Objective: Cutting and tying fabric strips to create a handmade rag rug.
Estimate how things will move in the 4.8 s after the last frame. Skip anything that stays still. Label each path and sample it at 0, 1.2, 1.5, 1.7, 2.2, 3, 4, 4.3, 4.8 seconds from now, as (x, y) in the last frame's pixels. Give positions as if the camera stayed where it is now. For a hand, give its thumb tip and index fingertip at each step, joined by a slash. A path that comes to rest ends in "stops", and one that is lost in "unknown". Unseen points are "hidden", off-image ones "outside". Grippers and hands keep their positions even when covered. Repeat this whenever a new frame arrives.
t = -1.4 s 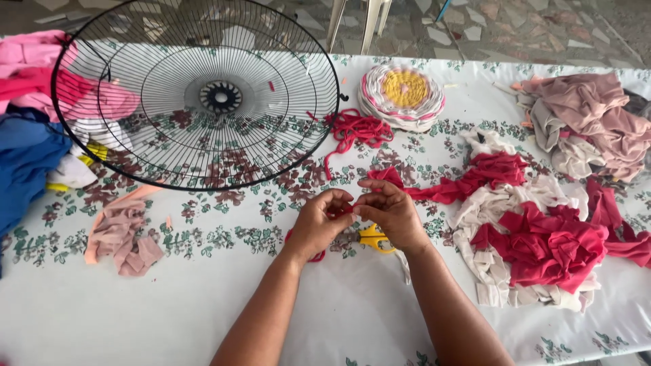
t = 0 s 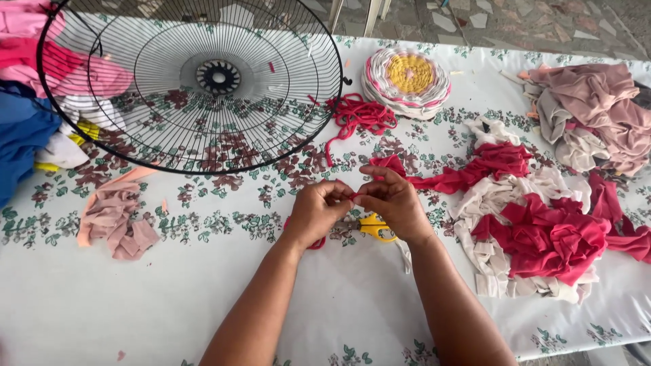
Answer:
red fabric strip: (348, 197) (332, 186) (339, 186) (343, 188) (343, 190) (338, 187) (341, 182) (340, 182) (337, 178)
left hand: (351, 205)/(355, 198) (342, 191)/(332, 178) (342, 192)/(337, 176) (342, 194)/(341, 186) (341, 195)/(349, 188) (341, 203)/(343, 180) (351, 182)/(352, 185) (347, 182)/(345, 185) (348, 181)/(343, 182)
right hand: (358, 204)/(362, 171) (351, 195)/(349, 174) (354, 196)/(359, 169) (348, 198)/(354, 169) (350, 200)/(358, 165) (354, 205)/(356, 169) (361, 188)/(361, 170) (359, 196)/(353, 184) (357, 198)/(352, 192)

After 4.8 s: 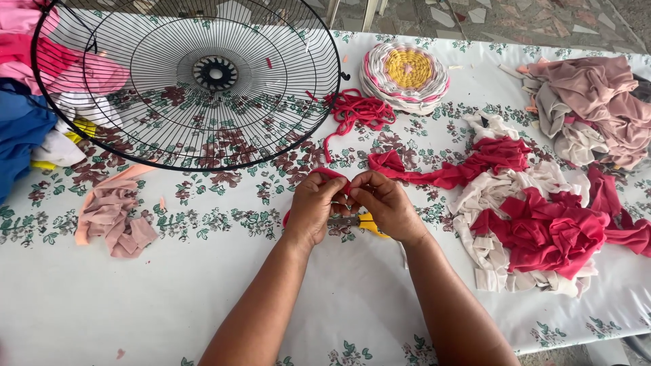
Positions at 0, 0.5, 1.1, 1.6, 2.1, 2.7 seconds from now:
red fabric strip: (335, 176) (337, 174) (325, 173) (309, 167) (300, 163) (309, 163)
yellow-handled scissors: (363, 222) (363, 222) (361, 221) (360, 212) (366, 202) (341, 204)
left hand: (346, 179)/(341, 180) (350, 189)/(344, 181) (331, 183)/(324, 174) (318, 176)/(309, 168) (309, 171)/(299, 161) (315, 175)/(308, 165)
right hand: (356, 196)/(350, 190) (357, 196)/(354, 192) (378, 236)/(369, 212) (381, 221)/(364, 198) (381, 215)/(373, 193) (334, 223)/(336, 203)

